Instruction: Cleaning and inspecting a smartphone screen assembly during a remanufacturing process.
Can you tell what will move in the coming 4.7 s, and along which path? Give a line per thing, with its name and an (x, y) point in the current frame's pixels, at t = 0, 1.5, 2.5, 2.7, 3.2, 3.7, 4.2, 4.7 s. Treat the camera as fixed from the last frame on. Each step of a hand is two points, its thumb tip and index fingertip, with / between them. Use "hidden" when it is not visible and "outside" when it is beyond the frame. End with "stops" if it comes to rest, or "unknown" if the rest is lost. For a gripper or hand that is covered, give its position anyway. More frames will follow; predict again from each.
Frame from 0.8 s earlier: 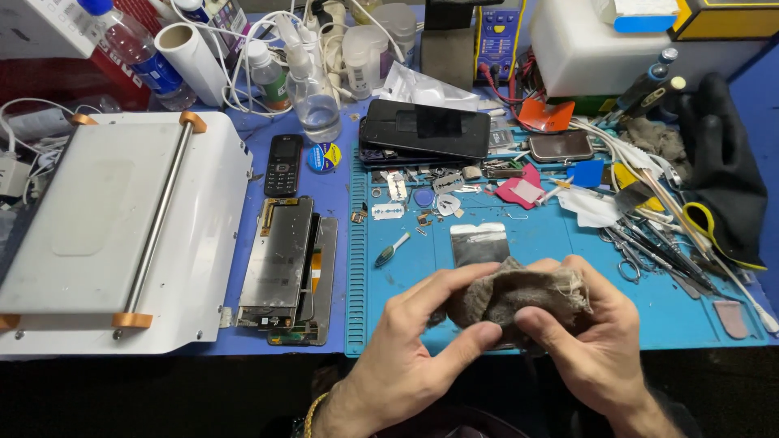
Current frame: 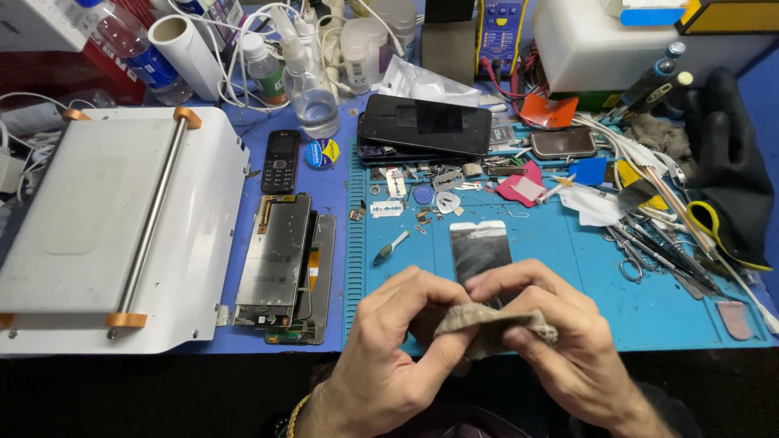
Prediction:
tattered grey cleaning cloth: (489, 326) (469, 302) (441, 274) (438, 282) (419, 312) (420, 326) (424, 323) (420, 357)
left hand: (462, 324)/(468, 313) (424, 281)/(440, 254) (399, 278)/(363, 219) (403, 274)/(384, 239) (354, 330)/(362, 338) (378, 312)/(372, 281) (386, 324)/(373, 314) (439, 313)/(428, 287)
right hand: (508, 331)/(491, 327) (541, 272)/(532, 233) (494, 225)/(493, 217) (494, 231)/(484, 221) (517, 331)/(480, 318) (453, 311)/(442, 276) (437, 314)/(416, 268) (449, 397)/(458, 382)

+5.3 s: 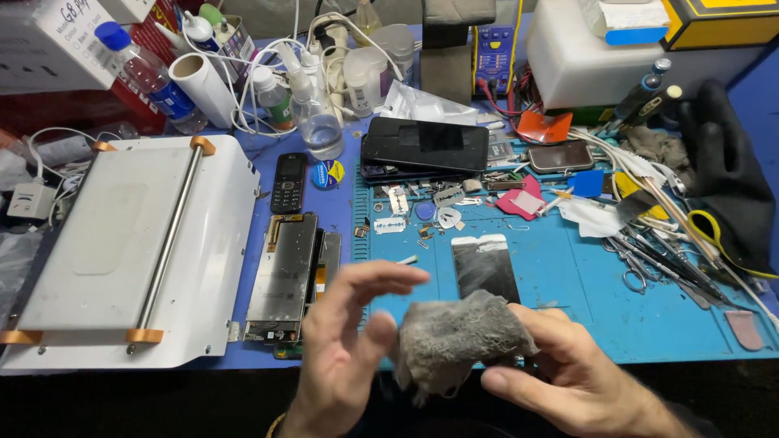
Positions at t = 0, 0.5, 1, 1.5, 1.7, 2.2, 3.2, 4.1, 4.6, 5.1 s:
tattered grey cleaning cloth: (463, 338) (438, 338) (385, 401) (343, 371) (347, 357) (332, 336) (328, 333) (340, 358) (339, 344) (456, 355)
clear plastic spray bottle: (316, 116) (316, 116) (316, 116) (319, 101) (344, 144) (458, 429) (412, 424) (313, 109) stops
left hand: (402, 316)/(425, 282) (435, 345)/(433, 314) (377, 371)/(384, 362) (310, 374)/(332, 331) (291, 343)/(324, 304) (282, 332)/(326, 287) (287, 323)/(332, 280) (300, 341)/(340, 309) (290, 330)/(329, 295) (414, 327)/(441, 299)
right hand: (486, 379)/(464, 337) (517, 348)/(487, 312) (347, 162)/(351, 103) (297, 62)/(309, 48) (333, 72)/(336, 64) outside/(402, 338) (390, 392)/(389, 394) (302, 45)/(311, 29) (295, 87)/(317, 28) (437, 359)/(429, 310)

